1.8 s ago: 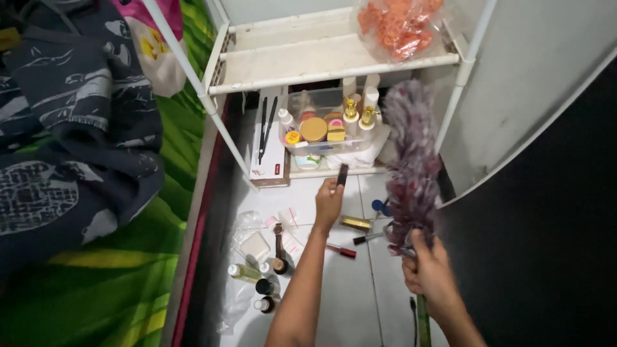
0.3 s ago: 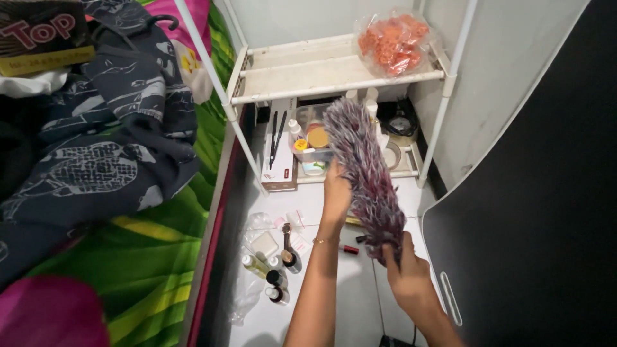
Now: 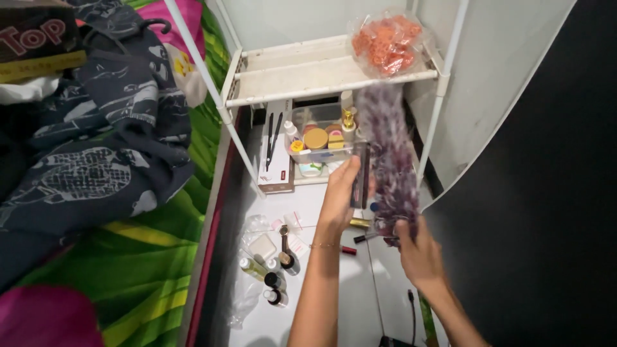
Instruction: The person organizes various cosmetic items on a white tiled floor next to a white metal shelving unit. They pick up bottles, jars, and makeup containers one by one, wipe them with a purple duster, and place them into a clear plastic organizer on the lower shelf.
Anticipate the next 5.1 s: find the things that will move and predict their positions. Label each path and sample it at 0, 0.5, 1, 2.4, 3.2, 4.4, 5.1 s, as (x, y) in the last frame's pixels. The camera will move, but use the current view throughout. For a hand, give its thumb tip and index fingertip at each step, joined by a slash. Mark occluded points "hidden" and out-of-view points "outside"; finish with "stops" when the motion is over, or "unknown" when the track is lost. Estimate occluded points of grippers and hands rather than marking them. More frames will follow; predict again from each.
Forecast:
purple feather duster: (389, 166) (357, 210) (393, 184) (402, 193) (406, 183) (400, 179) (411, 178)
dark maroon slim bottle: (360, 176) (317, 153) (307, 143) (331, 111) (334, 117) (336, 121) hidden
left hand: (357, 157)/(366, 171) (293, 151)/(303, 137) (291, 126)/(293, 118) (334, 114)/(334, 103) (327, 125)/(332, 105) (333, 132)/(336, 115) (332, 112)/(336, 105)
right hand: (401, 222)/(413, 213) (369, 258)/(379, 252) (400, 233)/(403, 235) (405, 232)/(413, 243) (410, 223)/(421, 231) (403, 220)/(407, 229) (413, 218)/(418, 231)

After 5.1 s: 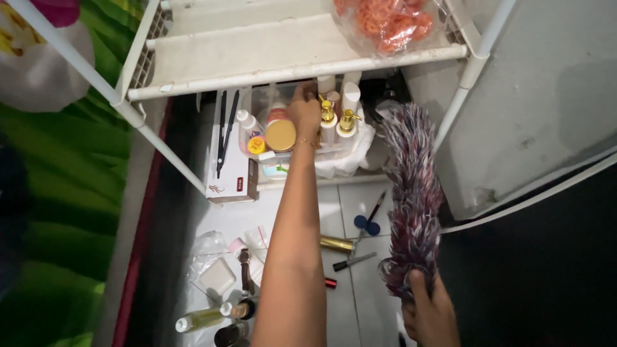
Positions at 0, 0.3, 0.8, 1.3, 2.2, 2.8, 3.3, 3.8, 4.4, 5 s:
purple feather duster: (413, 200) (412, 201) (426, 186) (436, 181) (343, 205) (385, 199) (334, 223) (352, 233) (418, 202) (422, 201)
gold bottle with white cap: (335, 244) (335, 244) (335, 244) (346, 235) (337, 230) (322, 221) (237, 240) (253, 205) (281, 108) (308, 93)
left hand: (307, 95)/(312, 84) (304, 107)/(306, 90) (296, 102)/(300, 94) (335, 244)/(337, 229) (355, 225)/(360, 192) (311, 235)/(305, 190) (215, 245)/(257, 187) (228, 205)/(246, 167) (299, 113)/(279, 108) (303, 102)/(306, 85)
right hand: (415, 263)/(420, 271) (413, 266)/(411, 278) (424, 257)/(420, 260) (436, 257)/(427, 255) (383, 312)/(388, 284) (422, 321)/(418, 294) (368, 341)/(388, 300) (377, 319)/(384, 312) (424, 273)/(428, 266) (423, 265)/(428, 269)

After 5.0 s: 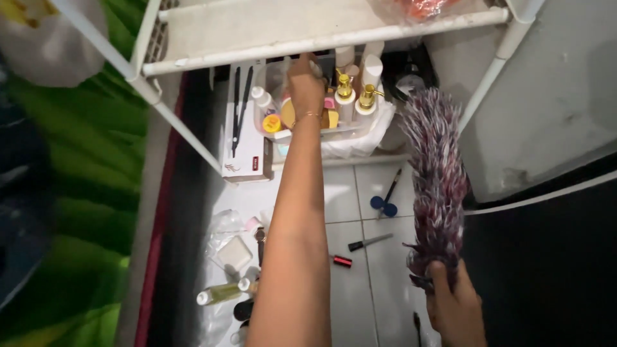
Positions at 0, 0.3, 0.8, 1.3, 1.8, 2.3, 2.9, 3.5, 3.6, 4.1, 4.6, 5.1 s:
purple feather duster: (437, 188) (442, 187) (443, 184) (462, 177) (460, 176) (398, 200) (432, 164) (345, 196) (366, 194) (399, 206) (434, 195) (433, 193)
gold bottle with white cap: (317, 70) (325, 59) (320, 58) (324, 75) stops
thin black makeup pencil: (390, 191) (390, 191) (390, 191) (390, 191) (387, 185) (386, 179) (383, 166) (298, 173) (292, 180) (308, 141) (321, 87) (348, 104)
left hand: (312, 81)/(315, 62) (326, 62)/(324, 59) (318, 67)/(319, 64) (339, 115)/(344, 111) (386, 197)/(372, 192) (376, 187)/(374, 165) (376, 177)/(383, 162) (325, 184)/(324, 162) (301, 179)/(299, 170) (319, 157)/(321, 149) (337, 97)/(339, 87) (351, 108)/(355, 103)
right hand: (436, 255)/(440, 258) (440, 255)/(443, 258) (440, 252)/(439, 258) (456, 253)/(447, 256) (452, 254)/(445, 250) (403, 280)/(410, 267) (420, 294)/(411, 284) (370, 301)/(386, 273) (385, 291)/(392, 285) (406, 284)/(400, 281) (428, 265)/(418, 270) (431, 261)/(423, 259)

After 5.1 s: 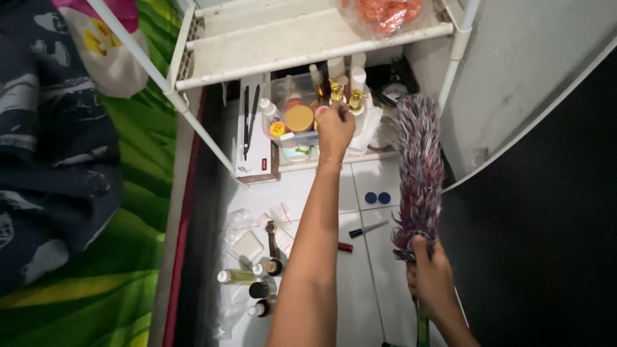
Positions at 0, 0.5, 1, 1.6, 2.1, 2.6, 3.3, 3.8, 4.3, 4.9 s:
purple feather duster: (417, 178) (432, 171) (432, 170) (431, 179) (433, 182) (417, 191) (402, 189) (424, 181) (390, 192) (395, 185)
blue contact lens case: (378, 198) (378, 198) (378, 198) (382, 196) (373, 194) (381, 217) (385, 185) (384, 160) (329, 125) (320, 116)
left hand: (344, 113)/(347, 109) (334, 105)/(333, 95) (362, 105)/(349, 96) (383, 205)/(379, 188) (374, 203)/(369, 197) (366, 207)/(365, 201) (391, 180)/(394, 186) (384, 169)/(381, 156) (333, 130)/(329, 116) (319, 118)/(314, 110)
right hand: (419, 236)/(414, 238) (428, 230)/(422, 234) (429, 229)/(423, 229) (427, 234)/(423, 241) (428, 239)/(425, 244) (416, 246)/(414, 250) (402, 252)/(399, 250) (415, 244)/(417, 235) (395, 245)/(394, 252) (399, 236)/(400, 241)

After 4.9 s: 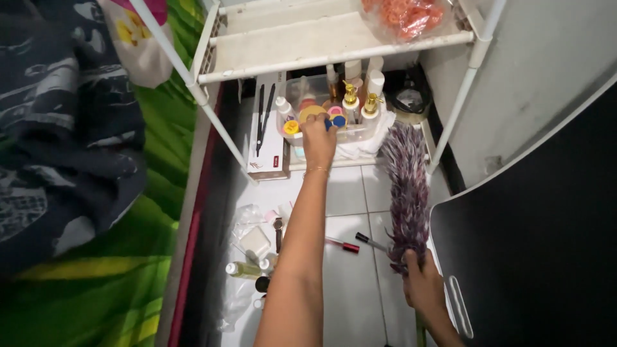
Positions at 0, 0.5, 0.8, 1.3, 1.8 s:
purple feather duster: (408, 198) (412, 195) (429, 191) (421, 189) (368, 182)
gray cosmetic tube with black cap: (372, 243) (372, 243) (372, 243) (370, 218) hidden
left hand: (333, 125)/(328, 116) (340, 126)/(329, 101) (367, 217)/(376, 215) (368, 212)/(371, 213) (365, 175)/(378, 176)
right hand: (410, 251)/(411, 256) (414, 247)/(411, 256) (425, 243)/(419, 246) (417, 245)/(412, 257) (387, 258)/(396, 254)

